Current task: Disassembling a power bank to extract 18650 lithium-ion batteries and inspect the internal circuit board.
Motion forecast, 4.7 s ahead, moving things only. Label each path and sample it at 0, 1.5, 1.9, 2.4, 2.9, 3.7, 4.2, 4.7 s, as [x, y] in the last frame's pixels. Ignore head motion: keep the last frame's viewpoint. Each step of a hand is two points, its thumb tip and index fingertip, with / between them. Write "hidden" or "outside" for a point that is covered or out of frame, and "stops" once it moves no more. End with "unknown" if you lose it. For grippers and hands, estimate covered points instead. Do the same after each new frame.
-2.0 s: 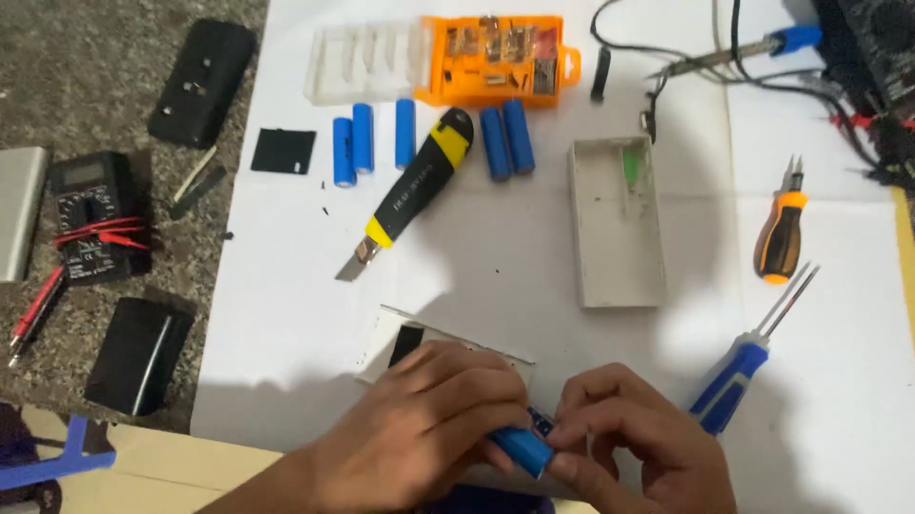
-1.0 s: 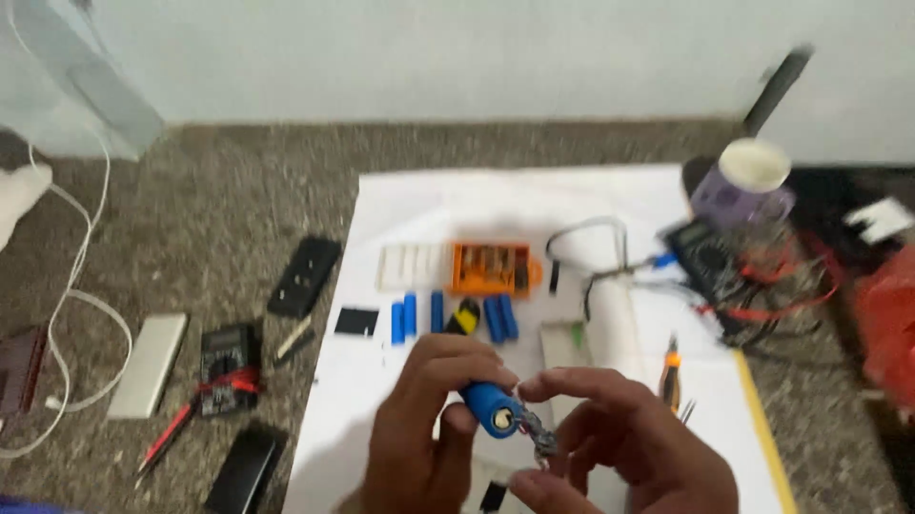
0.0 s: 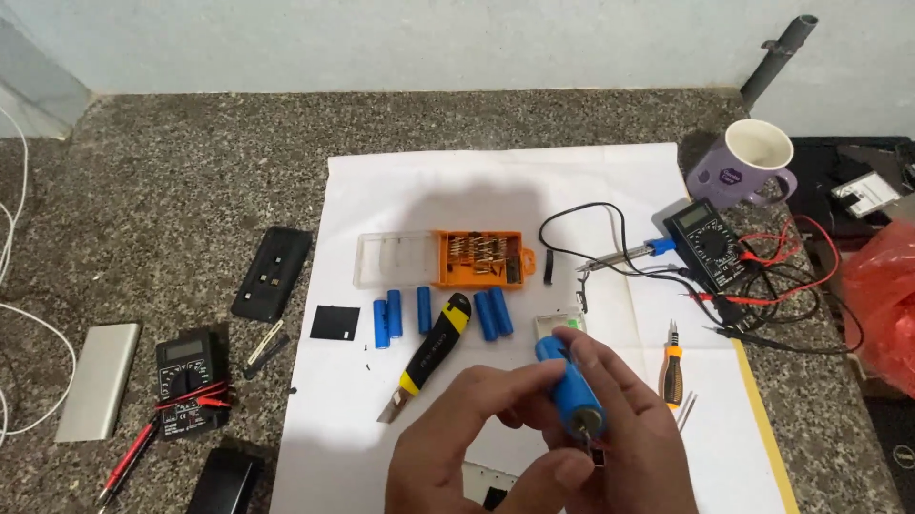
blue battery wired to a circuit board: [569, 388] [696, 363] [662, 355] [663, 367] [647, 371] [640, 373] [633, 375] [625, 375]
blue 18650 battery: [485, 317] [491, 318] [487, 334] [485, 310] [535, 393] [509, 346] [489, 350] hidden
left hand: [584, 449]/[565, 363] [508, 342]/[481, 289] [501, 359]/[490, 305] [497, 327]/[498, 288] [554, 393]/[544, 368] [516, 366]/[514, 319] [472, 370]/[492, 338] [628, 427]/[595, 375]
right hand: [588, 330]/[556, 310] [714, 344]/[682, 326] [676, 334]/[646, 319] [687, 336]/[661, 318] [676, 342]/[651, 323] [661, 345]/[638, 326] [670, 346]/[647, 326] [655, 356]/[630, 333]

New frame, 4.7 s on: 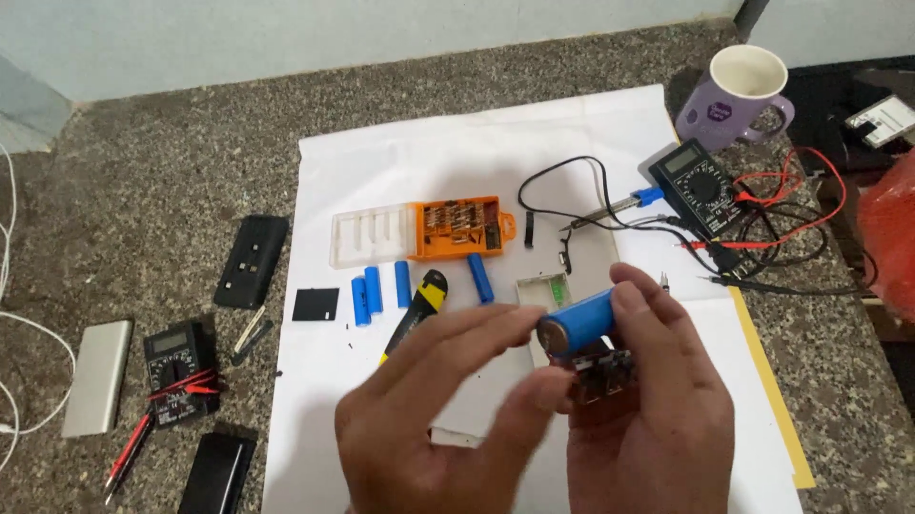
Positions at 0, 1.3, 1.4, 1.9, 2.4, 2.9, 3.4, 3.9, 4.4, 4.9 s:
blue battery wired to a circuit board: [588, 320] [595, 342] [593, 342] [593, 351] [592, 350] [587, 352] [578, 328] [580, 333] [529, 298] [543, 303]
left hand: [562, 363]/[529, 313] [519, 350]/[512, 324] [513, 351]/[515, 324] [511, 354]/[508, 334] [510, 343]/[507, 340] [544, 375]/[530, 332] [532, 330]/[519, 332] [511, 342]/[512, 305] [483, 320]/[479, 286] [490, 329]/[477, 287]
right hand: [617, 297]/[592, 276] [574, 305]/[579, 327] [575, 305]/[579, 331] [585, 306]/[589, 341] [593, 308]/[586, 338] [606, 309]/[591, 323] [596, 315]/[580, 305] [542, 351]/[618, 287] [512, 347]/[579, 285] [506, 350]/[567, 289]

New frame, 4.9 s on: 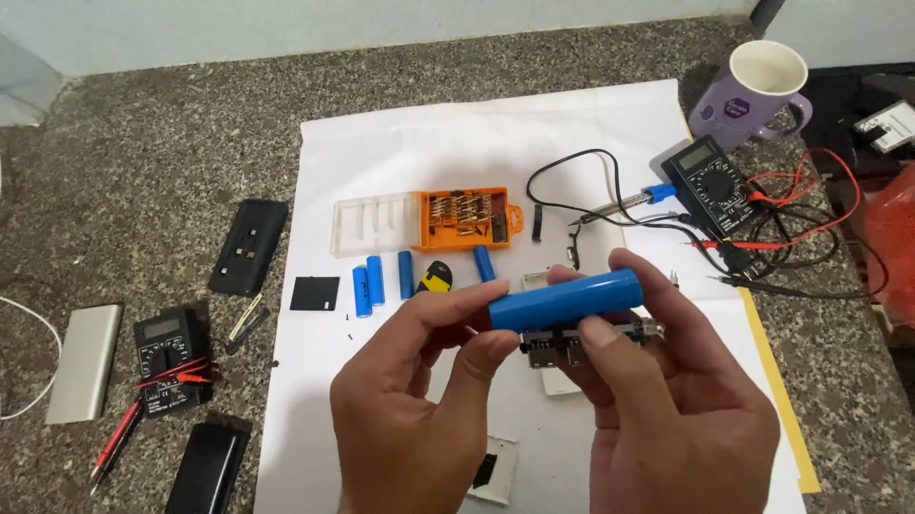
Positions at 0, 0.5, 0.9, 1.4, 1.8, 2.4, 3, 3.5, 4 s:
blue battery wired to a circuit board: [566, 303] [554, 298] [539, 280] [532, 279] [534, 276] [496, 298] [506, 307] [511, 311] [502, 340]
left hand: [510, 328]/[496, 284] [494, 317]/[500, 283] [478, 306]/[498, 293] [477, 290]/[501, 295] [460, 286]/[487, 303] [502, 308]/[506, 260] [511, 307]/[509, 269] [514, 309]/[510, 273] [495, 309]/[500, 300]
right hand: [526, 352]/[591, 288] [526, 356]/[581, 291] [511, 348]/[562, 281] [530, 347]/[572, 283] [519, 348]/[556, 284] [513, 362]/[532, 306] [521, 361]/[538, 314] [525, 361]/[542, 313] [536, 374]/[563, 337]

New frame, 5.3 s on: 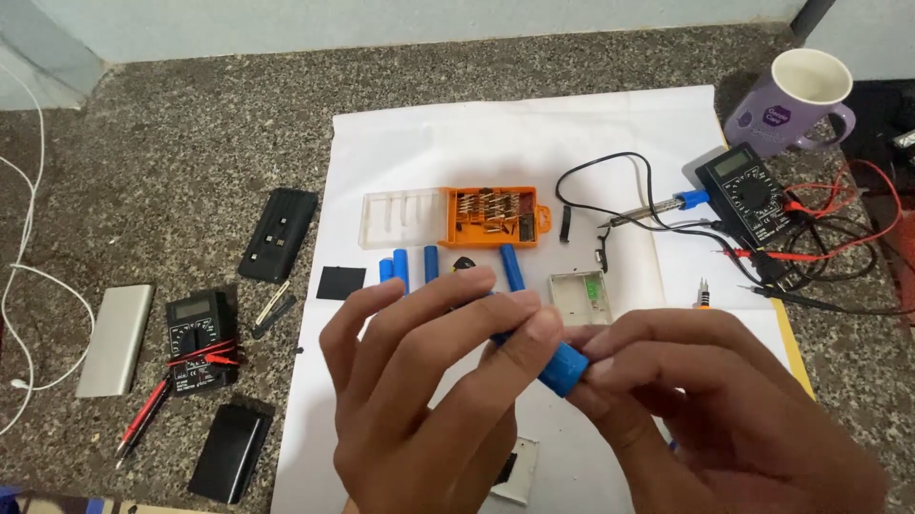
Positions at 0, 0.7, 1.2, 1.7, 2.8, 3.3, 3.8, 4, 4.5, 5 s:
blue battery wired to a circuit board: [540, 356] [530, 357] [544, 351] [557, 367] [497, 319] [522, 398] [548, 393] [597, 341] [806, 39] [680, 81]
white power bank cover with black pads: [482, 461] [482, 461] [482, 461] [482, 461] [482, 461] [482, 461] [482, 461] [462, 457] [474, 474] [474, 474]
left hand: [526, 324]/[560, 328] [500, 330]/[546, 320] [543, 330]/[548, 313] [547, 347]/[561, 333] [510, 339]/[516, 280] [520, 414]/[539, 407] [504, 464]/[493, 365] [473, 512]/[473, 410] outside outside
right hand: [578, 378]/[592, 377] [560, 369]/[575, 377] [582, 371]/[605, 340] [595, 390]/[597, 352] [516, 369]/[524, 301] [525, 437]/[527, 391] [552, 421]/[546, 399] [591, 373]/[585, 360] [756, 78]/[767, 92] [744, 146]/[712, 98]

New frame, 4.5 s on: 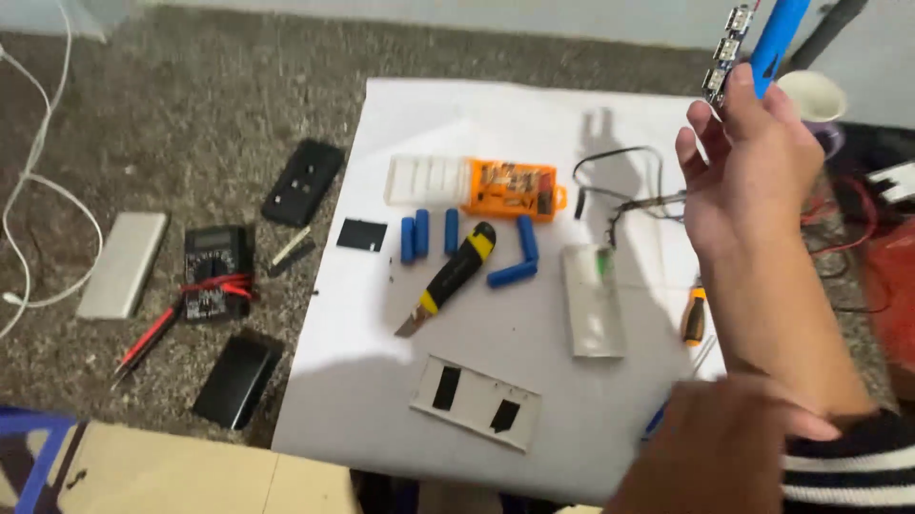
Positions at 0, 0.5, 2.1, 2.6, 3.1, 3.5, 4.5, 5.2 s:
blue battery wired to a circuit board: [773, 39] [665, 81] [350, 119] [576, 223] [577, 308] [563, 350] [478, 370] [465, 391]
left hand: [776, 446]/[824, 428] outside/[909, 511] [308, 98]/[355, 108] [565, 249]/[545, 226] [580, 289]/[601, 318] [520, 373]/[550, 369] [481, 423]/[461, 341] [461, 433]/[474, 364]
right hand: [734, 68]/[741, 82] [713, 141]/[690, 98] [327, 463]/[397, 493] [351, 411]/outside [661, 288]/[630, 267] [558, 353]/[537, 342] [488, 380]/[462, 346] [474, 382]/[479, 348]

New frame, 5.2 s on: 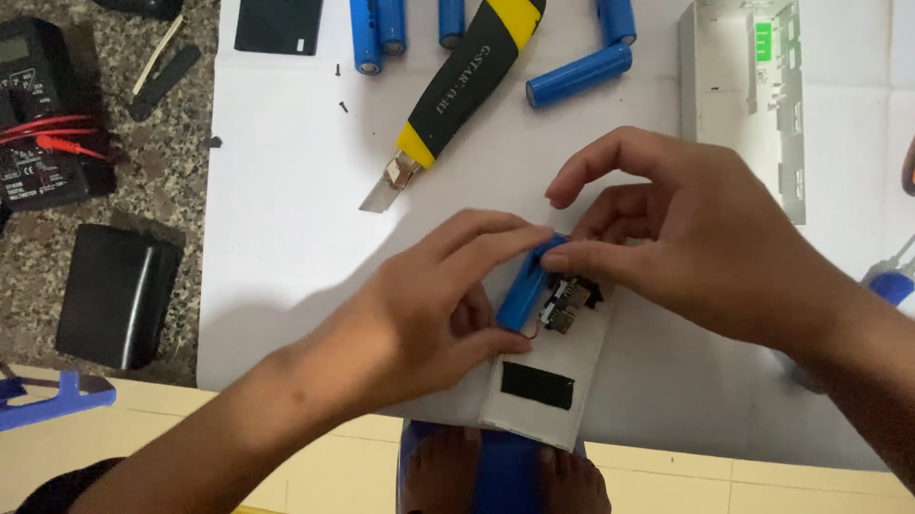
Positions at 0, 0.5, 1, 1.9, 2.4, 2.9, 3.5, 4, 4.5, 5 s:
blue battery wired to a circuit board: [530, 284] [537, 274] [548, 262] [612, 291] [623, 292] [628, 296] [618, 290] [617, 288] [618, 280] [610, 274]
left hand: [522, 351]/[550, 238] [547, 352]/[562, 207] [577, 350]/[565, 184] [572, 335]/[591, 230] [583, 324]/[589, 224] [582, 311]/[596, 213] [581, 300]/[591, 218] [576, 278]/[591, 207] [564, 268]/[586, 235] [567, 267]/[585, 236]
right hand: [548, 269]/[558, 207] [580, 262]/[587, 196] [585, 258]/[602, 206] [621, 284]/[601, 224] [591, 278]/[606, 231] [606, 257]/[628, 222] [594, 253]/[616, 229] [587, 248]/[623, 217] [589, 278]/[633, 212] [600, 341]/[627, 226]

